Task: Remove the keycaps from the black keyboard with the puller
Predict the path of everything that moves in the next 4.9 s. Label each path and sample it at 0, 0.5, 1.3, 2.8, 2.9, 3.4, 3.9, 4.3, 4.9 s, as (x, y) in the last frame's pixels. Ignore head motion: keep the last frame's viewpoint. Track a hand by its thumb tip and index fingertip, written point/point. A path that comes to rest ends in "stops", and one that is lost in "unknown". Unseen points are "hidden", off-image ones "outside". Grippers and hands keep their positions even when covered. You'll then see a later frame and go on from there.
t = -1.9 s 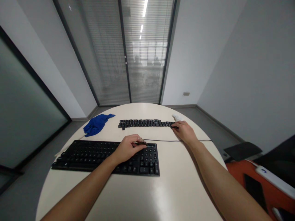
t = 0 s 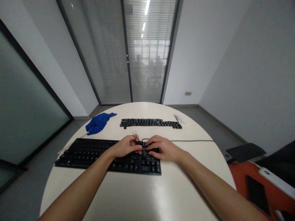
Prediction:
black keyboard: (110, 156) (110, 156) (110, 156) (110, 156) (110, 156) (110, 156) (110, 156) (110, 156) (143, 155)
wire keycap puller with black handle: (139, 144) (140, 142) (142, 144) (141, 145) (141, 145) (141, 145) (141, 143) (137, 136) (135, 133)
small black keycap: hidden (146, 148) (148, 146) (172, 127) (172, 127) (174, 127) hidden hidden hidden
left hand: (144, 148)/(139, 144) (145, 144)/(141, 145) (146, 148)/(145, 149) (146, 149)/(146, 148) (145, 148)/(146, 149) (146, 148)/(146, 148) (146, 147)/(145, 148) (140, 138)/(139, 137) (138, 136)/(136, 135)
right hand: (151, 154)/(145, 151) (150, 153)/(148, 149) (151, 151)/(147, 144) (173, 129)/(171, 127) (173, 128)/(171, 126) (173, 128)/(172, 126) (169, 129)/(168, 127) (151, 146)/(146, 143) (175, 143)/(170, 141)

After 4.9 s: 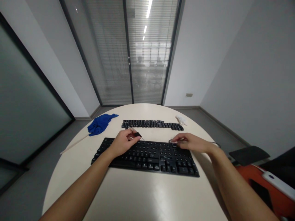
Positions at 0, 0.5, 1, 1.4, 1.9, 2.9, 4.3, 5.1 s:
black keyboard: (146, 157) (160, 158) (168, 156) (176, 157) (189, 158) stops
wire keycap puller with black handle: (137, 134) (135, 133) (133, 137) (132, 137) (133, 138) (137, 140) (135, 138) (136, 136)
left hand: (140, 137)/(138, 137) (138, 136)/(136, 136) (137, 142)/(136, 140) (135, 142)/(136, 140) (136, 143)/(138, 141) (143, 151)/(138, 144) (143, 139)/(142, 143) (140, 144)/(139, 141)
right hand: (177, 145)/(172, 143) (171, 147)/(164, 144) (157, 144)/(150, 143) (165, 146)/(158, 144) (166, 143)/(163, 142) (159, 145)/(155, 141) (144, 153)/(144, 144) (145, 149)/(140, 146)

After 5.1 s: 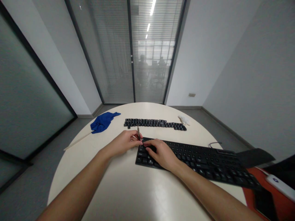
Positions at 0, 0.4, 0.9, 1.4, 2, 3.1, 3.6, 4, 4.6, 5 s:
wire keycap puller with black handle: (139, 135) (133, 139) (135, 142) (138, 143) (141, 142) (135, 138) (140, 135) (149, 139) (153, 135) (156, 136)
left hand: (142, 143)/(142, 140) (138, 146)/(137, 142) (140, 149)/(140, 144) (142, 149)/(142, 144) (144, 150)/(145, 147) (140, 143)/(140, 140) (143, 140)/(145, 138) (147, 144)/(149, 142) (146, 147)/(148, 146) (148, 147)/(148, 145)
right hand: (148, 149)/(143, 145) (146, 151)/(141, 145) (148, 148)/(141, 146) (147, 147)/(141, 145) (146, 148)/(141, 145) (146, 149)/(142, 146) (147, 149)/(144, 140) (148, 145)/(146, 143) (150, 141)/(150, 135) (151, 140)/(152, 136)

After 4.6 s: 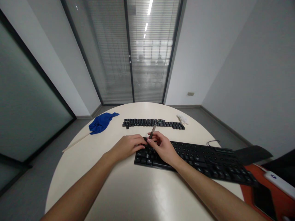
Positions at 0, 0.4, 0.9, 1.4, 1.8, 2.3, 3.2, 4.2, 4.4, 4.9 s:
wire keycap puller with black handle: (151, 135) (154, 136) (157, 137) (157, 137) (156, 137) (156, 138) (155, 138) (156, 140) (155, 142) (156, 143)
wide black keycap: hidden hidden (147, 139) (126, 130) (121, 130) (123, 128) stops
left hand: (145, 147)/(146, 146) (146, 147)/(146, 145) (144, 141)/(144, 142) (124, 132)/(125, 130) (119, 131)/(120, 129) (120, 130)/(122, 126) (122, 129)/(122, 126) (143, 147)/(147, 139) (144, 148)/(148, 142) (147, 154)/(151, 144)
right hand: (148, 140)/(148, 134) (149, 139)/(150, 136) (150, 138)/(152, 137) (150, 138)/(151, 138) (150, 139)/(150, 139) (150, 140)/(150, 140) (149, 141)/(150, 140) (151, 141)/(152, 145) (150, 144)/(150, 146) (151, 148)/(150, 148)

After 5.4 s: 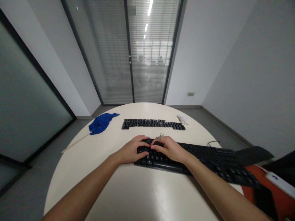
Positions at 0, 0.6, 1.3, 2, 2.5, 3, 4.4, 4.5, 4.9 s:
wire keycap puller with black handle: (157, 143) (153, 142) (156, 138) (157, 136) (157, 138) (157, 137) (158, 136) stops
left hand: (147, 154)/(151, 147) (148, 154)/(151, 148) (147, 154)/(151, 148) (149, 149)/(149, 147) (149, 150)/(149, 146) (149, 149)/(150, 146) (150, 148)/(150, 144) stops
right hand: (151, 147)/(151, 148) (149, 146)/(149, 148) (150, 140)/(151, 143) (152, 138)/(151, 141) (151, 141)/(148, 140) (151, 141)/(148, 139) (152, 138)/(152, 140) (153, 137)/(151, 138) (153, 138)/(150, 136)

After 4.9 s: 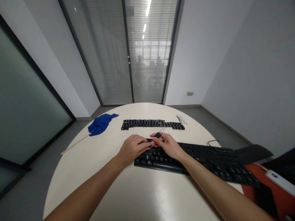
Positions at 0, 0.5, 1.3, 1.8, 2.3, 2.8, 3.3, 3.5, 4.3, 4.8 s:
wire keycap puller with black handle: (158, 135) (158, 135) (157, 136) (157, 136) (157, 137) (156, 136) (157, 137) (158, 136) (157, 143) (162, 142)
small black keycap: (150, 143) (144, 139) (135, 130) (131, 126) stops
left hand: (149, 147)/(152, 144) (144, 141)/(145, 138) (134, 133)/(134, 130) (132, 126)/(133, 123) (131, 129)/(132, 128) (131, 129)/(132, 127) (130, 129)/(131, 127) (130, 129)/(131, 126) (149, 152)/(154, 142) (154, 156)/(156, 150)
right hand: (152, 138)/(150, 136) (153, 137)/(151, 136) (152, 138)/(151, 138) (152, 138)/(151, 139) (152, 139)/(150, 139) (152, 139)/(150, 139) (152, 138)/(150, 139) (153, 136)/(151, 140) (154, 148)/(154, 152) (157, 145)/(157, 150)

